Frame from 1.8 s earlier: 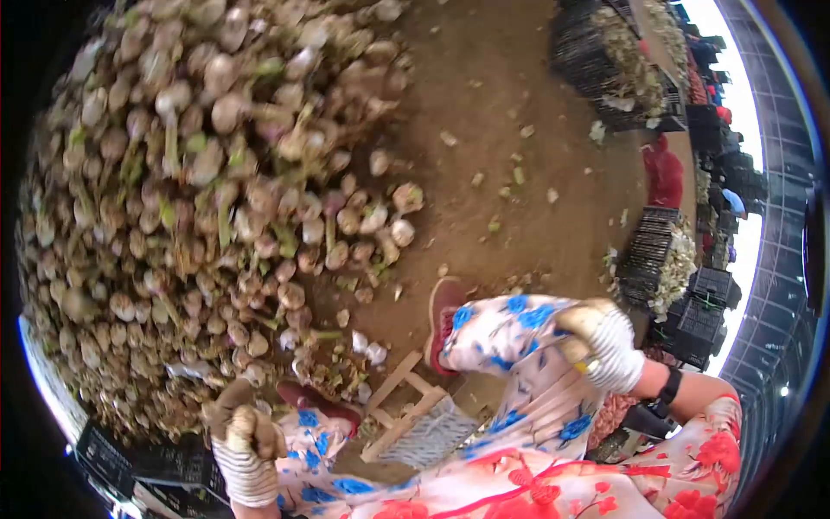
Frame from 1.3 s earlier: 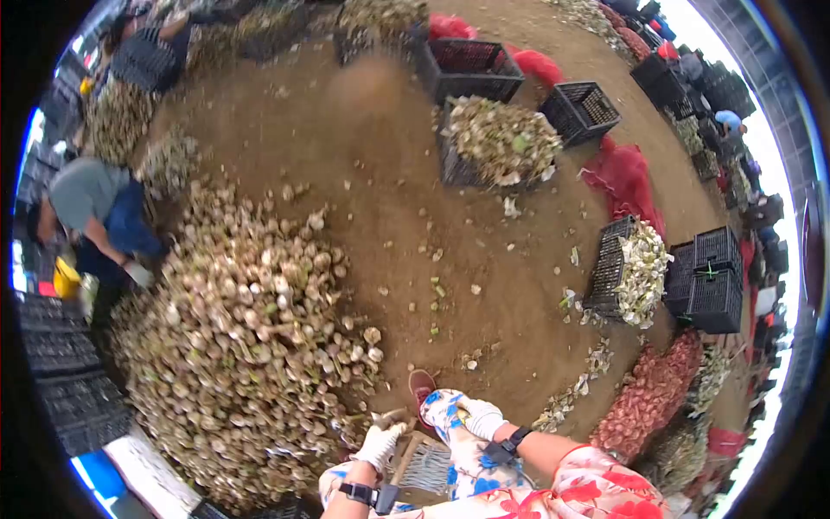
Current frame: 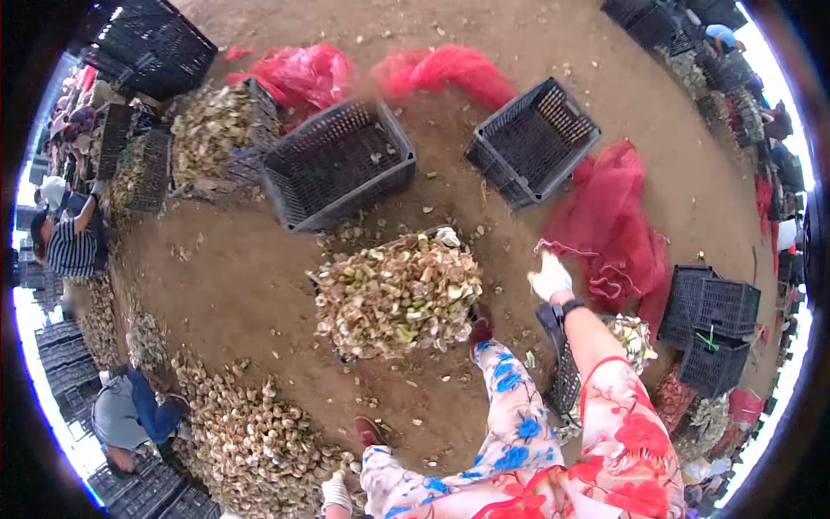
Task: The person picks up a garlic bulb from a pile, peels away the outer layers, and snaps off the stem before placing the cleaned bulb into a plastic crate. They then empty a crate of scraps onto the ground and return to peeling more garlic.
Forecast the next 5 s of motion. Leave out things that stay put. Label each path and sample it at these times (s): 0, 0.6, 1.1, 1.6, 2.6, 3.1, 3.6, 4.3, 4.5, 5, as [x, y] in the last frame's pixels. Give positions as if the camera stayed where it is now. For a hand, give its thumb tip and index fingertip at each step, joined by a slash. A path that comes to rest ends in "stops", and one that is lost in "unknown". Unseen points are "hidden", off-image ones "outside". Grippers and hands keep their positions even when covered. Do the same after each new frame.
black plastic crate: [533, 143] [534, 156] [540, 371] [483, 443] [466, 436] stops
dusty black plastic crate: [340, 165] [340, 165] [340, 165] [340, 165] [340, 165] [339, 163] [333, 178] [232, 310] [227, 332] [223, 311]
left hand: [340, 473]/[339, 468] [385, 437]/[381, 432] [292, 435]/[290, 424] [303, 488]/[302, 476] [239, 461]/[239, 452] [236, 434]/[240, 429] [243, 414]/[249, 412] [160, 351]/[154, 329] [190, 355]/[184, 331] [168, 388]/[158, 374]
right hand: [532, 275]/[547, 249] [543, 202]/[545, 197] [618, 386]/[615, 378] [524, 493]/[526, 489] [373, 452]/[383, 444] [267, 231]/[284, 206] [274, 222]/[280, 214] [242, 301]/[239, 301] [222, 337]/[225, 326] [194, 306]/[200, 301]

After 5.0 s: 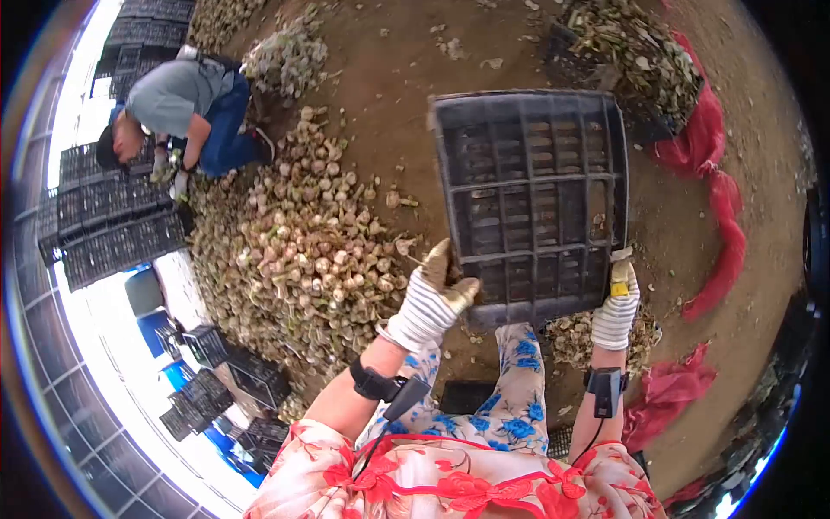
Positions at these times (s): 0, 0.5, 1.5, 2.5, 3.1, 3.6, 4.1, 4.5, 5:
dusty black plastic crate: [529, 205] [451, 193] [469, 279] [443, 317] stops
large garlic bulb with green stem: hidden hidden hidden hidden hidden hidden [363, 340] [320, 373] [299, 413]
left hand: [474, 288]/[454, 237] [318, 354]/[316, 345] [340, 435]/[338, 428] [319, 455]/[318, 452] [281, 458]/[284, 457] [311, 431]/[315, 427] [342, 375]/[344, 369] [324, 381]/[314, 370] [290, 411]/[294, 403]
right hand: [619, 266]/[612, 253] [420, 289]/[430, 286] [446, 360]/[451, 354] [369, 450]/[379, 443] [303, 468]/[308, 465] [347, 370]/[348, 363] [368, 350]/[366, 342] [317, 372]/[321, 365] [293, 416]/[292, 410]

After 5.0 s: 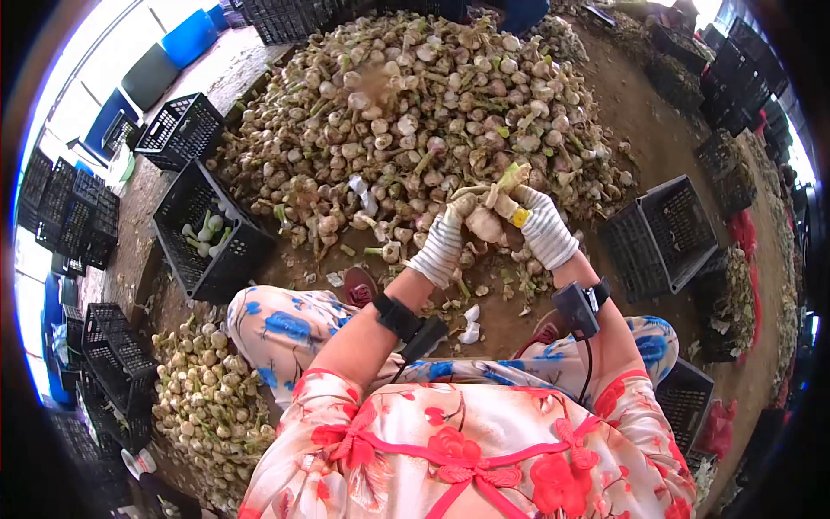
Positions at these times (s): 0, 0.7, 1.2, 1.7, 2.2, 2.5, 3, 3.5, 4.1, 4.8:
large garlic bulb with green stem: [486, 221] [430, 198] [444, 210] [457, 250] [459, 255] [460, 256] [458, 255] [453, 240] [440, 230] [444, 226]
left hand: [468, 195]/[486, 193] [404, 178]/[440, 174] [441, 216]/[433, 194] [446, 238]/[450, 231] [459, 253]/[465, 229] [449, 242]/[464, 233] [441, 226]/[461, 236] [432, 222]/[448, 213] [413, 226]/[442, 215] [449, 236]/[431, 209]
right hand: [501, 198]/[490, 192] [471, 204]/[468, 195] [466, 227]/[466, 221] [469, 251]/[473, 222] [472, 236]/[469, 227] [472, 239]/[471, 226] [462, 240]/[467, 231] [473, 230]/[469, 224] [479, 212]/[467, 210] [473, 237]/[473, 229]

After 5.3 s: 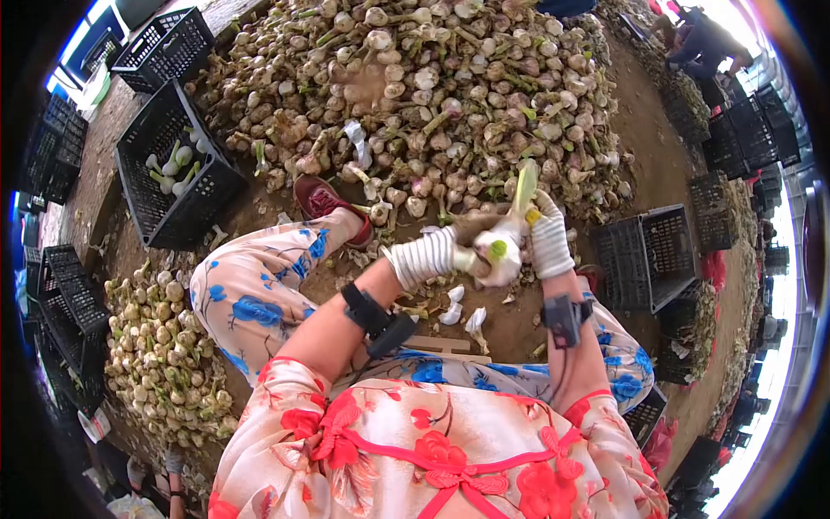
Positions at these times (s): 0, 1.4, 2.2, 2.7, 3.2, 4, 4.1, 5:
large garlic bulb with green stem: [497, 256] [480, 224] [480, 201] [449, 199] [435, 192] [276, 131] [193, 117] hidden
left hand: [490, 280]/[509, 220] [479, 243]/[487, 202] [481, 215]/[478, 193] [434, 178]/[447, 183] [411, 176]/[432, 178] [264, 134]/[269, 129] [162, 153]/[197, 121] [422, 201]/[423, 201]
right hand: [523, 203]/[520, 189] [513, 216]/[502, 210] [494, 220]/[499, 220] [491, 227]/[488, 216] [493, 249]/[493, 233] [477, 255]/[478, 263] [488, 254]/[487, 262] [459, 179]/[458, 166]

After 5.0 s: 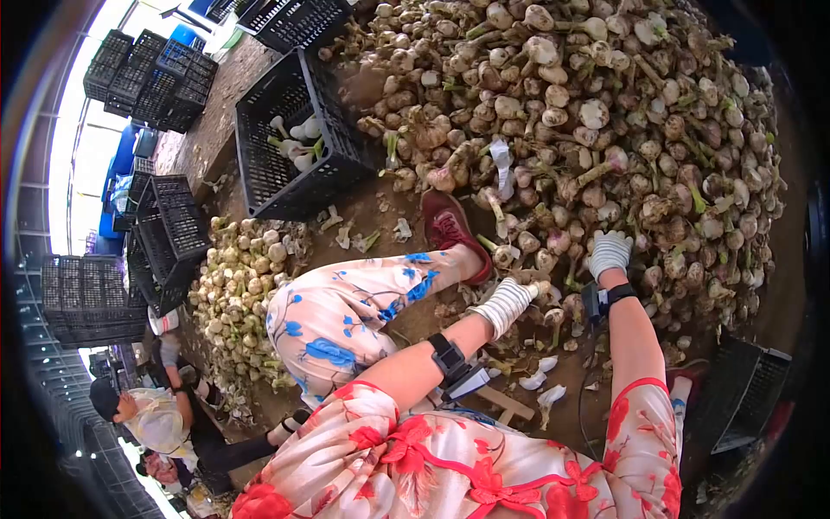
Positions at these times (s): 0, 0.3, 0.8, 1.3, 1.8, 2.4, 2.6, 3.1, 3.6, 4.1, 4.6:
garlic bulb with green stem: hidden [563, 288] [562, 340] [578, 354] [582, 334] [557, 350] [551, 355] [538, 296] [285, 185] hidden hidden
purple-tinged garlic bulb: hidden hidden hidden hidden hidden hidden hidden hidden [574, 316] [563, 313] [570, 348]
left hand: [548, 282]/[549, 280] [546, 274]/[547, 283] [564, 317]/[578, 314] [586, 361]/[588, 313] [582, 346]/[580, 285] [571, 322]/[573, 298] [559, 321]/[575, 313] [528, 266]/[550, 273] [391, 183]/[415, 190] [566, 333]/[572, 292] [566, 365]/[584, 348]
right hand: [599, 250]/[604, 232] [567, 293]/[570, 277] [582, 333]/[584, 316] [608, 360]/[610, 346] [607, 362]/[614, 344] [583, 359]/[588, 339] [621, 334]/[620, 324] [573, 348]/[573, 331] [571, 330]/[586, 318] [616, 322]/[615, 299] [605, 352]/[604, 338]

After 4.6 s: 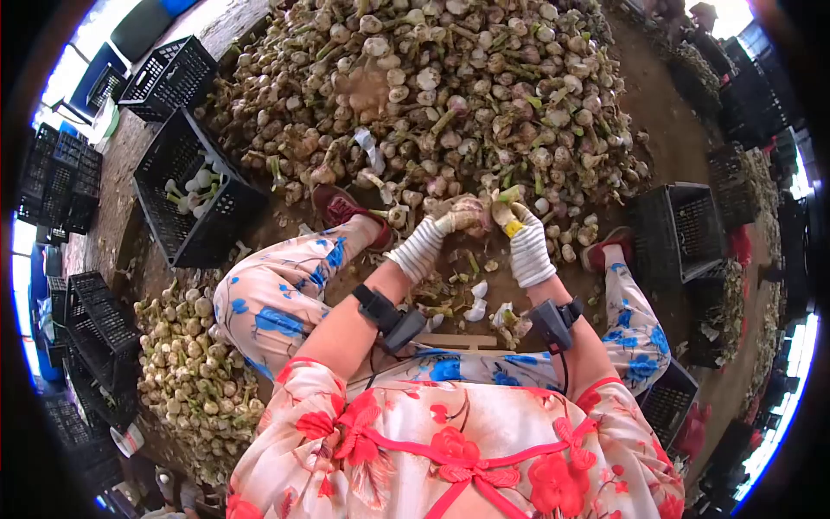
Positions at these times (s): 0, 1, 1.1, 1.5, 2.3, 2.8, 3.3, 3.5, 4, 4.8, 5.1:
purple-tinged garlic bulb: [471, 214] [454, 191] [450, 194] [476, 231] [467, 214] [459, 231] [382, 229] [382, 223] [367, 223] hidden hidden
left hand: [471, 216]/[481, 208] [468, 212]/[447, 172] [461, 212]/[446, 170] [464, 242]/[480, 209] [460, 195]/[467, 192] [465, 211]/[474, 211] [394, 216]/[391, 209] [359, 199]/[374, 198] [346, 204]/[360, 205] [449, 216]/[427, 192] [458, 217]/[442, 187]
right hand: [501, 205]/[496, 200] [483, 211]/[479, 189] [483, 212]/[477, 196] [506, 205]/[497, 193] [498, 224]/[498, 228] [473, 226]/[476, 229] [402, 229]/[404, 230] [442, 251]/[446, 245] [409, 285]/[410, 276] [460, 196]/[443, 205] [458, 201]/[454, 194]

